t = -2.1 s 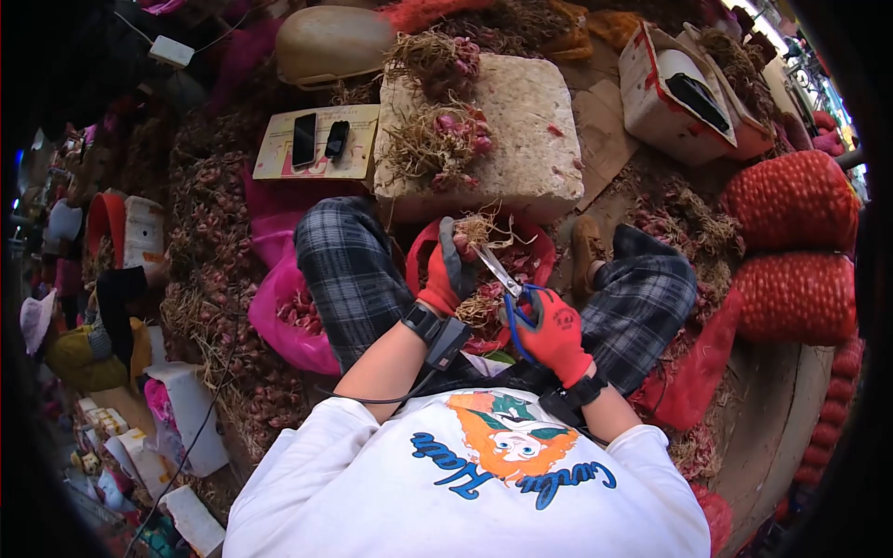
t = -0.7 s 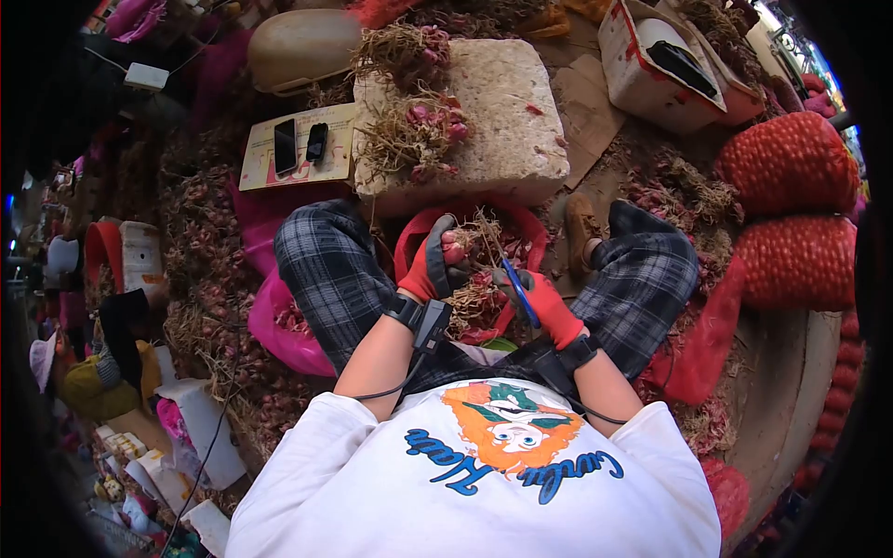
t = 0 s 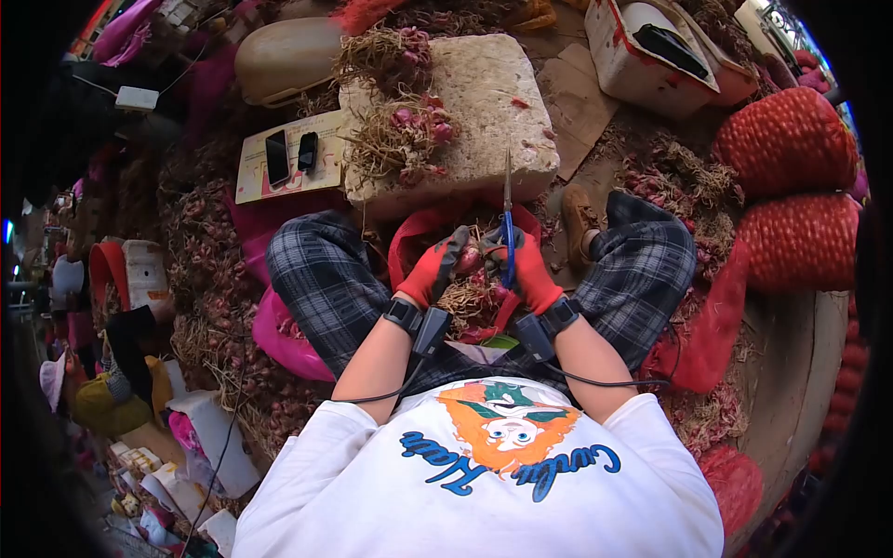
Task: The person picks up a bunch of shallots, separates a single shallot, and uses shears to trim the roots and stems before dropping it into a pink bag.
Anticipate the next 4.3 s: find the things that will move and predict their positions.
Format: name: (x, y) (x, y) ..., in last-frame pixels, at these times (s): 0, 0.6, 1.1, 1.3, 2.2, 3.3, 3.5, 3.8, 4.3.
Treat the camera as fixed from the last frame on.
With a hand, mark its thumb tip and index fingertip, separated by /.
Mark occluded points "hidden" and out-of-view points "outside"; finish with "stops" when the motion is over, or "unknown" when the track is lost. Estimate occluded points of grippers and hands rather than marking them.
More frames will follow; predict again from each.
blue-handled shears: (508, 223) (495, 264) (492, 269) (491, 266) (492, 264) (525, 257) (529, 256) (536, 260) (525, 258)
small shallot bunch: (469, 257) (434, 229) (436, 234) (435, 231) (438, 224) (455, 251) (458, 253) (462, 261) (459, 254)
left hand: (470, 253)/(473, 239) (413, 210)/(437, 217) (414, 216)/(440, 221) (409, 209)/(435, 216) (416, 209)/(436, 209) (449, 222)/(461, 237) (449, 223)/(467, 243) (462, 229)/(480, 254) (456, 224)/(479, 255)
right hand: (490, 249)/(491, 238) (487, 288)/(508, 262) (489, 289)/(506, 275) (484, 287)/(502, 269) (486, 287)/(506, 269) (546, 281)/(549, 251) (556, 281)/(557, 249) (563, 282)/(561, 255) (533, 280)/(540, 257)

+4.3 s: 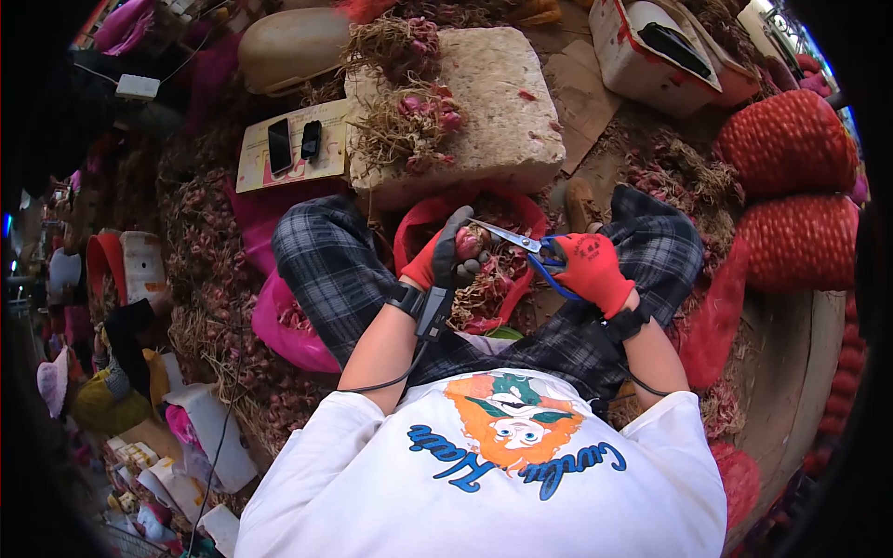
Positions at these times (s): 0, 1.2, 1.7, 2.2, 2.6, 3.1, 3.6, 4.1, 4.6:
blue-handled shears: (534, 247) (517, 196) (553, 183) (527, 104) (488, 193) (507, 214) (516, 196) (529, 192) (514, 193)
small shallot bunch: (469, 241) (473, 231) (418, 207) (448, 205) (464, 208) (479, 223) (483, 219) (489, 225) (481, 229)
single pink shallot with loose skin: hidden (503, 232) (517, 195) (475, 98) stops
left hand: (465, 211)/(489, 242) (461, 209)/(489, 210) (410, 202)/(418, 195) (448, 204)/(443, 186) (460, 209)/(456, 204) (456, 209)/(469, 206) (471, 219)/(484, 211) (487, 234)/(492, 212) (483, 235)/(482, 220)
right hand: (543, 268)/(550, 246) (522, 222)/(504, 215) (551, 200)/(531, 197) (519, 124)/(520, 122) (484, 215)/(481, 202) (500, 234)/(491, 227) (502, 221)/(496, 207) (514, 213)/(510, 206) (497, 225)/(493, 204)

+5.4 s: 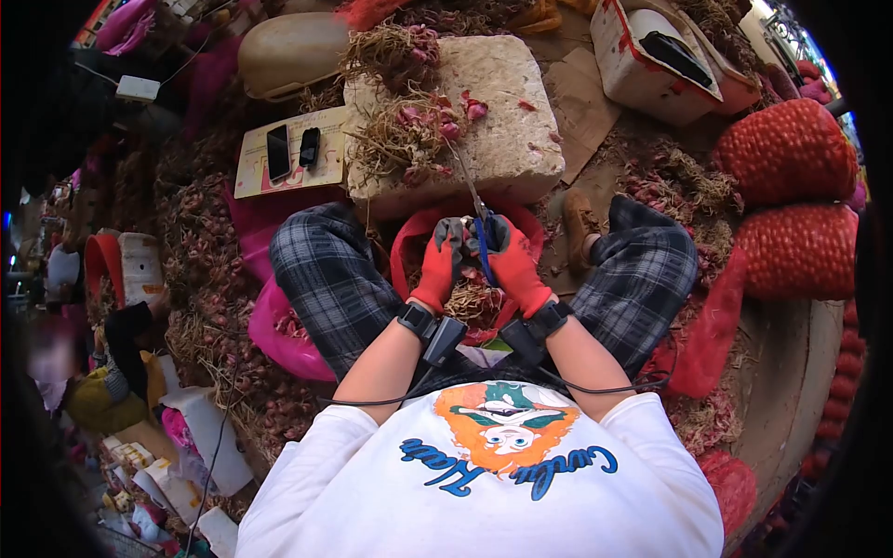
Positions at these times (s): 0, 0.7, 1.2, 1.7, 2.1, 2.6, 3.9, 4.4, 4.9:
blue-handled shears: (480, 213) (494, 213) (516, 211) (517, 210) (523, 210) (502, 219) (499, 222) (531, 209) (524, 209)
small shallot bunch: (465, 230) (466, 225) (476, 243) (475, 246) (467, 238) (469, 236) (469, 248) (472, 249) (477, 248)
left hand: (457, 230)/(463, 228) (448, 219)/(460, 214) (469, 231)/(477, 231) (473, 246)/(476, 236) (446, 219)/(450, 206) (464, 234)/(476, 228) (476, 255)/(476, 241) (475, 245)/(481, 243) (479, 244)/(488, 247)
right hand: (471, 242)/(477, 220) (482, 239)/(493, 218) (499, 233)/(498, 218) (496, 235)/(497, 218) (502, 239)/(498, 221) (484, 242)/(491, 222) (488, 246)/(493, 225) (510, 235)/(512, 216) (500, 238)/(499, 223)

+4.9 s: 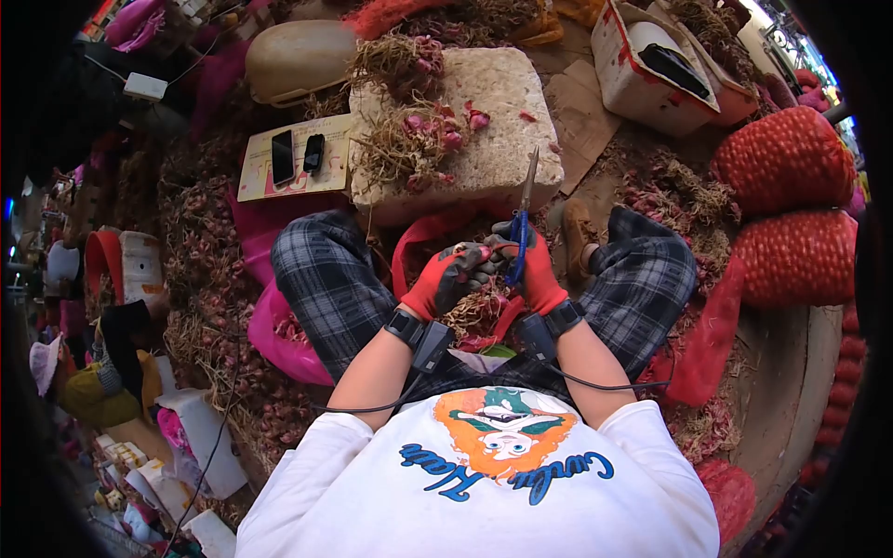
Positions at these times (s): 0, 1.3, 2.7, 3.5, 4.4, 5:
blue-handled shears: (523, 216) (515, 250) (524, 243) (529, 274) (525, 266) (517, 244)
small shallot bunch: (477, 254) (455, 232) (476, 253) (463, 249) (253, 275) (438, 247)
left hand: (479, 249)/(488, 253) (460, 239)/(461, 219) (484, 252)/(489, 251) (473, 256)/(478, 246) (255, 270)/(258, 259) (416, 223)/(452, 220)
right hand: (500, 243)/(499, 230) (511, 271)/(507, 261) (505, 268)/(510, 248) (526, 297)/(539, 277) (521, 290)/(528, 272) (503, 274)/(498, 258)

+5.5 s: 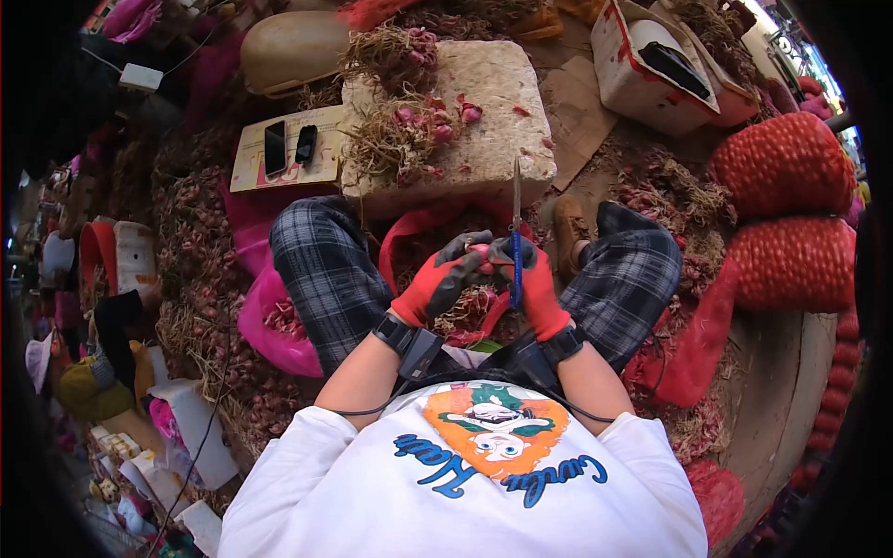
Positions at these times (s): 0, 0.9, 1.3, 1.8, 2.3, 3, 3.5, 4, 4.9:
blue-handled shears: (516, 236) (492, 242) (491, 259) (497, 258) (495, 264) (492, 268) (497, 261) (495, 261) (469, 250)
small shallot bunch: (479, 252) (474, 262) (436, 230) (438, 230) (434, 232) (434, 235) (444, 234) (441, 236) (459, 268)
left hand: (475, 253)/(488, 237) (481, 278)/(481, 249) (446, 240)/(430, 212) (445, 241)/(434, 216) (444, 242)/(428, 219) (444, 246)/(431, 223) (446, 244)/(441, 218) (449, 248)/(438, 215) (448, 240)/(467, 258)
right hand: (496, 263)/(495, 249) (483, 263)/(485, 248) (486, 277)/(503, 263) (493, 281)/(506, 266) (501, 291)/(517, 274) (496, 295)/(515, 285) (492, 284)/(505, 270) (500, 282)/(515, 270) (476, 268)/(474, 249)

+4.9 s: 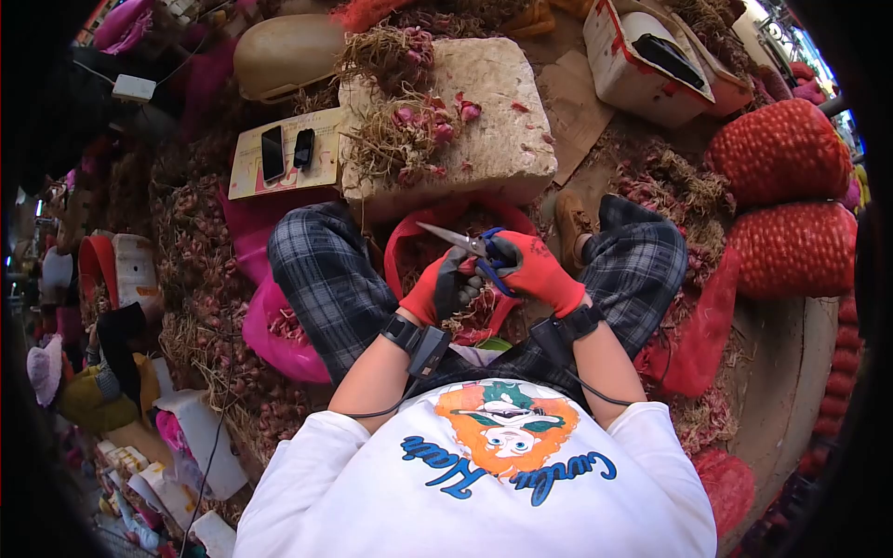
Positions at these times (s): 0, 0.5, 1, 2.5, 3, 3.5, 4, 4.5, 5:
blue-handled shears: (477, 248) (512, 225) (465, 251) (493, 239) (499, 237) (518, 218) (510, 225) (523, 270) (523, 272)
small shallot bunch: (467, 266) (477, 254) (463, 267) (478, 261) (460, 235) (471, 251) (463, 247) (450, 237) (455, 241)
left hand: (455, 239)/(474, 256) (469, 244)/(475, 253) (457, 245)/(471, 254) (478, 271)/(478, 258) (446, 234)/(460, 224) (481, 257)/(487, 244) (468, 249)/(471, 226) (456, 246)/(454, 214) (450, 242)/(456, 221)
right hand: (485, 266)/(482, 246) (501, 250)/(494, 238) (478, 270)/(479, 244) (489, 264)/(485, 258) (498, 252)/(499, 250) (500, 247)/(501, 235) (503, 247)/(503, 232) (527, 291)/(541, 277) (529, 299)/(544, 284)

